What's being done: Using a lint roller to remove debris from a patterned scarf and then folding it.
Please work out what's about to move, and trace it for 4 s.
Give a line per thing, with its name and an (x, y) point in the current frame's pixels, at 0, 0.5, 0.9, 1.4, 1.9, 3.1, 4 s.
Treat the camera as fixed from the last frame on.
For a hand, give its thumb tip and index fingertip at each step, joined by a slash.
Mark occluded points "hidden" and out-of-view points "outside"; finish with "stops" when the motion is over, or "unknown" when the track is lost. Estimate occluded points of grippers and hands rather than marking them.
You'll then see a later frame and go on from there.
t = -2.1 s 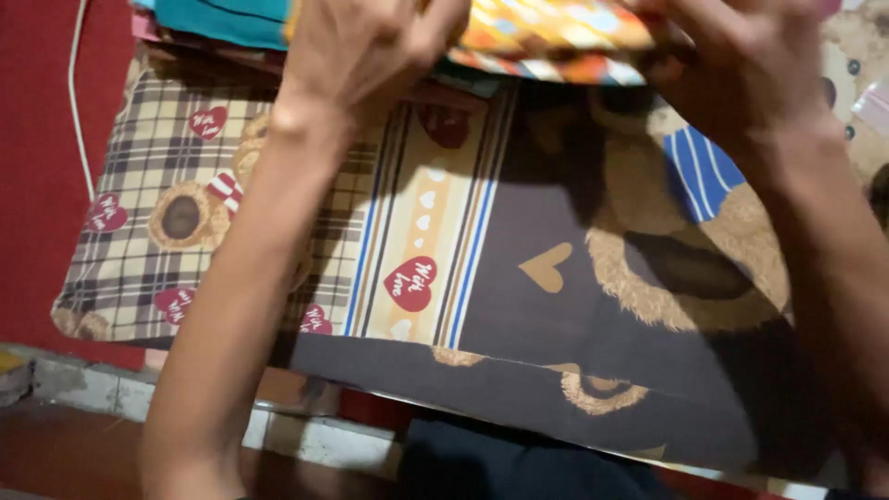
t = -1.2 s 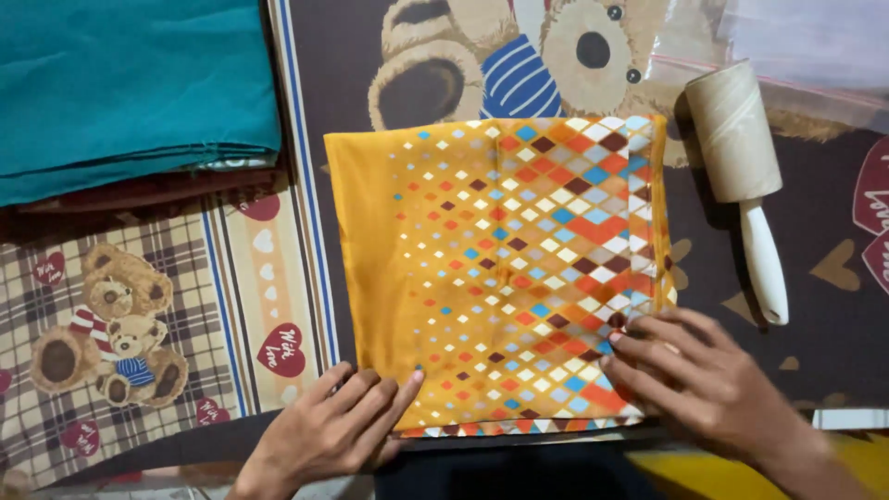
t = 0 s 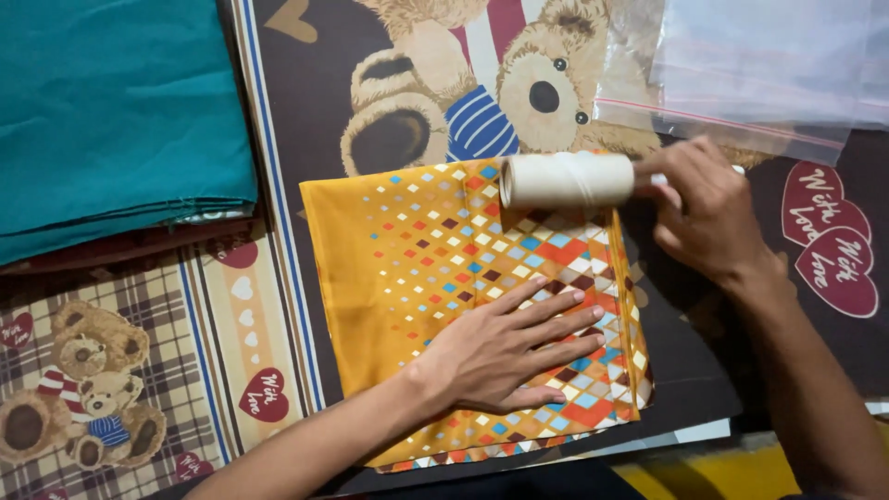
white lint roller: (615, 179) (614, 201) (624, 192) (626, 224) (623, 194) (617, 196) (627, 178)
right hand: (664, 188)/(643, 177) (674, 204)/(647, 202) (676, 202)/(655, 198) (684, 220)/(656, 216) (677, 207)/(652, 197) (672, 210)/(647, 199) (677, 197)/(658, 189)

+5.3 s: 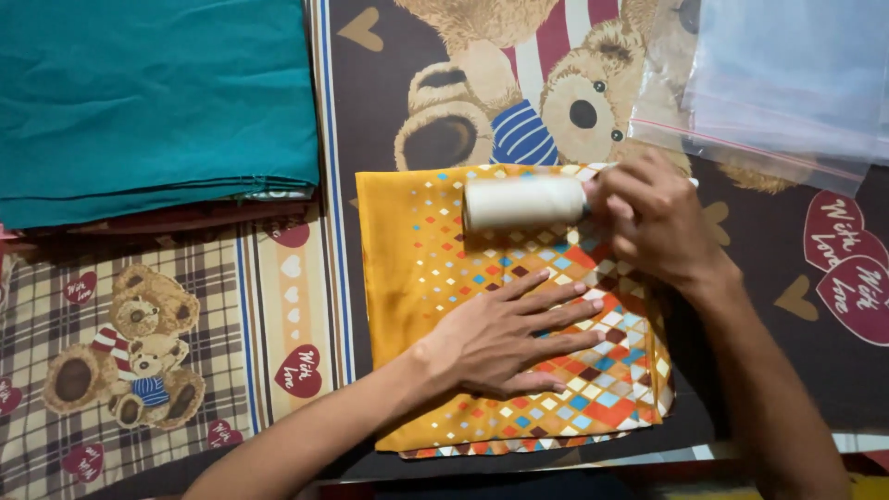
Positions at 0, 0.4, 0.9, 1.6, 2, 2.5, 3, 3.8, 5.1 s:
white lint roller: (569, 199) (567, 197) (571, 221) (563, 190) (567, 209) (562, 187) (562, 193) (560, 202) (556, 194)
right hand: (622, 203)/(599, 201) (618, 205)/(600, 203) (629, 222)/(603, 217) (615, 201)/(596, 199) (621, 212)/(598, 210) (612, 200)/(594, 199) (610, 204)/(592, 200) (616, 214)/(588, 206) (598, 200)/(592, 210)

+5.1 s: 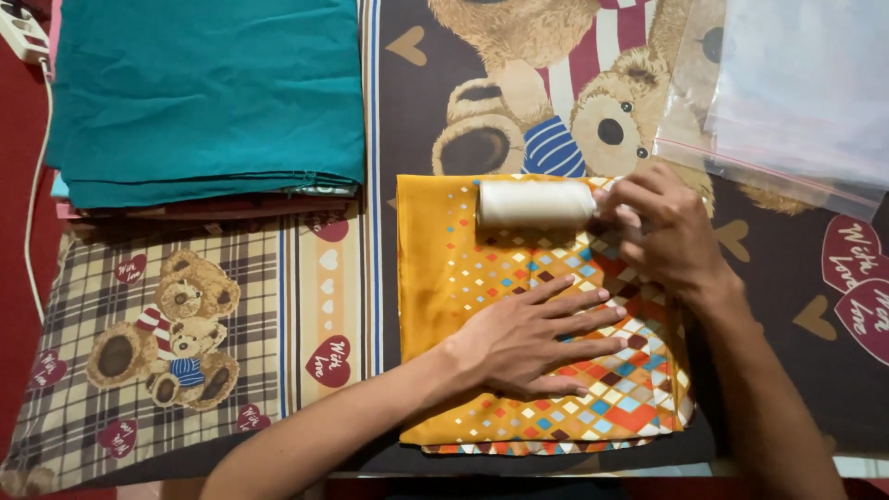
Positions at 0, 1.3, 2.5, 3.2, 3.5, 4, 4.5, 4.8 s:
white lint roller: (581, 206) (510, 190) (491, 233) (489, 215) (478, 199) (488, 221) (490, 252) (497, 295)
left hand: (585, 393)/(627, 345) (530, 387)/(569, 334) (530, 387)/(568, 332) (530, 386)/(570, 333) (530, 387)/(571, 334) (528, 379)/(565, 348) (546, 460)/(592, 404) (546, 460)/(593, 406)
right hand: (621, 213)/(615, 222) (548, 200)/(544, 206) (534, 221)/(518, 226) (526, 213)/(520, 222) (533, 208)/(512, 209) (521, 222)/(523, 225) (526, 252)/(530, 265) (545, 282)/(534, 287)

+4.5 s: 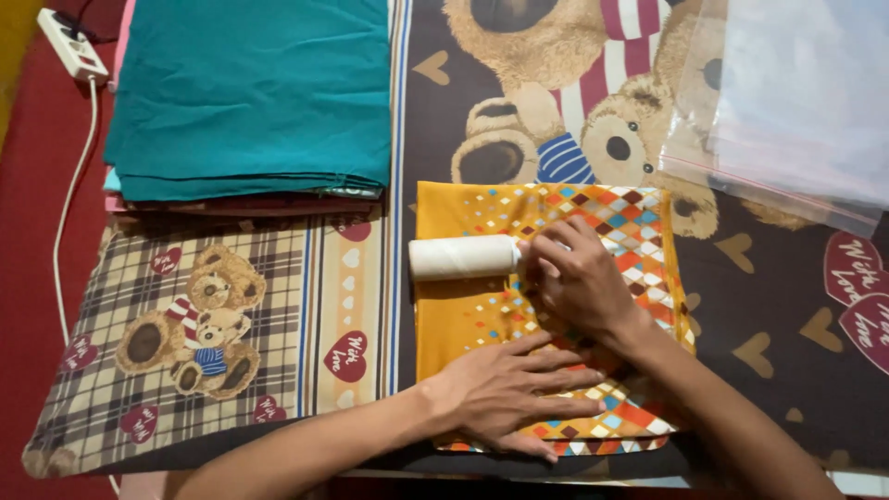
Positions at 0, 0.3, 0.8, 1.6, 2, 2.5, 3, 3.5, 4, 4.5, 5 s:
white lint roller: (503, 254) (509, 297) (504, 272) (513, 280) (517, 293) (513, 292) (508, 278) (507, 292) (510, 271) (563, 271) (581, 259)
left hand: (556, 459)/(602, 406) (556, 459)/(602, 407) (557, 458)/(602, 405) (559, 457)/(604, 405) (558, 457)/(604, 406) (558, 457)/(604, 407) (559, 460)/(604, 407) (559, 459)/(605, 407) (559, 468)/(607, 408) (577, 478)/(617, 423) (593, 463)/(646, 420)
right hand: (537, 254)/(541, 266) (555, 285)/(544, 289) (550, 273)/(545, 276) (563, 284)/(552, 288) (567, 284)/(557, 299) (557, 283)/(550, 292) (550, 282)/(549, 293) (552, 282)/(544, 294) (551, 278)/(548, 286) (604, 278)/(600, 284) (627, 270)/(617, 271)

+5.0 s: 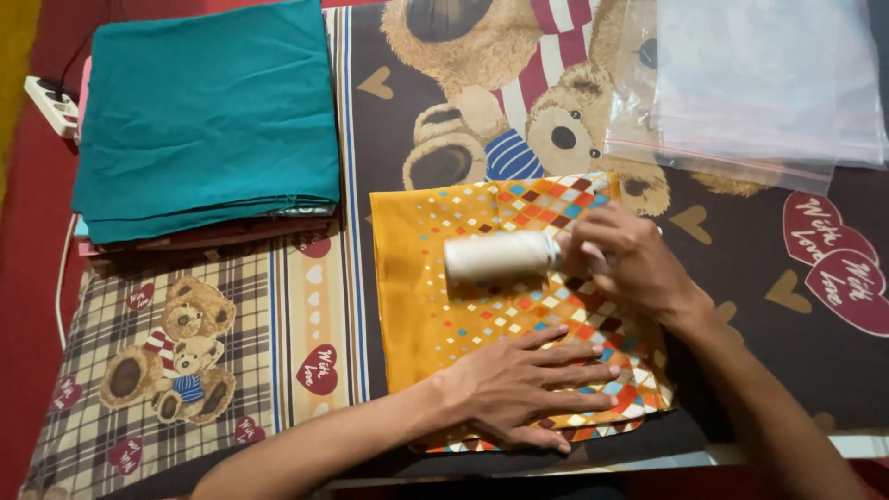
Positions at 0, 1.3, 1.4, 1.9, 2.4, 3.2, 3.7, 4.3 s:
white lint roller: (539, 250) (552, 284) (547, 255) (549, 271) (552, 267) (543, 254) (612, 268) (613, 278)
left hand: (566, 451)/(614, 403) (565, 450)/(614, 401) (565, 450)/(614, 401) (564, 449)/(613, 401) (564, 450)/(615, 402) (565, 450)/(614, 403) (583, 462)/(629, 408) (583, 457)/(627, 407)
right hand: (584, 257)/(573, 258) (590, 276)/(590, 283) (597, 267)/(586, 266) (601, 271)/(590, 278) (608, 271)/(589, 274) (584, 263)/(583, 264) (667, 270)/(650, 269) (662, 277)/(649, 278)

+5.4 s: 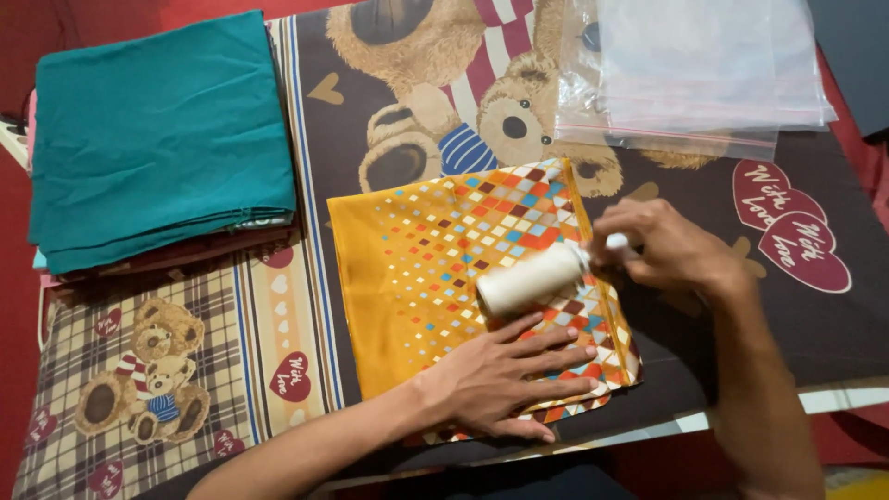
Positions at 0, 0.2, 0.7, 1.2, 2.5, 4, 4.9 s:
white lint roller: (567, 264) (561, 232) (569, 261) (564, 236) (607, 243) (592, 228) (618, 325)
left hand: (553, 437)/(593, 385) (552, 436)/(591, 384) (553, 436)/(593, 384) (554, 438)/(594, 386) (556, 439)/(601, 398) (558, 440)/(602, 397) (544, 215)/(568, 193)
right hand: (630, 252)/(601, 256) (626, 239)/(598, 241) (623, 247)/(605, 254) (621, 236)/(597, 241) (666, 235)/(640, 234) (652, 223)/(627, 222) (676, 316)/(654, 319)

